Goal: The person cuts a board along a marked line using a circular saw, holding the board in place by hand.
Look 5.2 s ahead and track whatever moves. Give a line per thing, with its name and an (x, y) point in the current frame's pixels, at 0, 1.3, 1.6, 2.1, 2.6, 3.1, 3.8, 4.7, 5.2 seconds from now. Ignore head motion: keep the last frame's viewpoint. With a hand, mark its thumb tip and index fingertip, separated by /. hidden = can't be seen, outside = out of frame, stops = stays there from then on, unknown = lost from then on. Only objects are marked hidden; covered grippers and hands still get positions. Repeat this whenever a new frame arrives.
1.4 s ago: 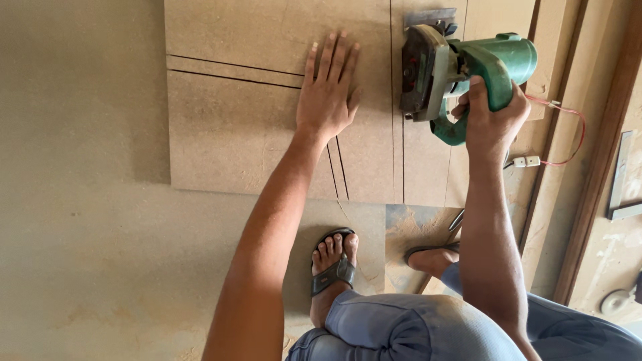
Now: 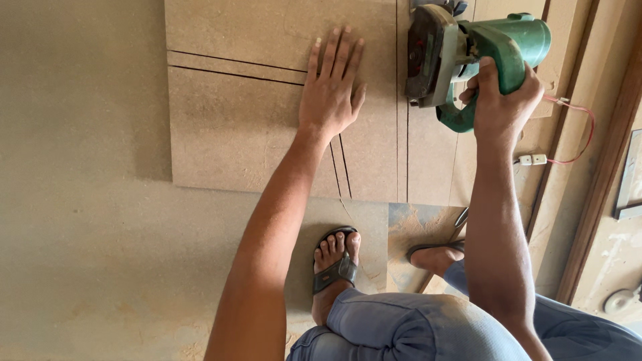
green circular saw: (469, 55) (478, 43) (482, 38) (486, 33) (491, 26) (494, 23) (496, 15) (499, 6) (500, 1)
left hand: (364, 80)/(359, 39) (366, 77)/(361, 32) (368, 76)/(364, 29) (370, 73)/(365, 28) (374, 71)/(370, 24) stops
right hand: (486, 57)/(480, 66) (492, 39)/(487, 48) (497, 36)/(491, 44) (499, 33)/(493, 41) (506, 24)/(501, 34) (511, 20)/(505, 29) (515, 10)/(509, 17) (519, 1)/(511, 12) outside/(513, 4)

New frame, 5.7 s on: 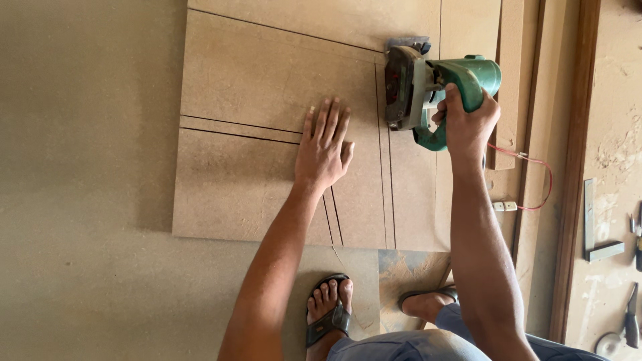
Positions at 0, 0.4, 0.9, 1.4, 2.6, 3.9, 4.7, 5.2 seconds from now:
left hand: (351, 142)/(345, 107) (351, 142)/(345, 107) (351, 142)/(345, 108) (352, 143)/(345, 108) (351, 145)/(344, 109) (350, 143)/(343, 108) (349, 143)/(343, 108) (331, 87)/(313, 49)

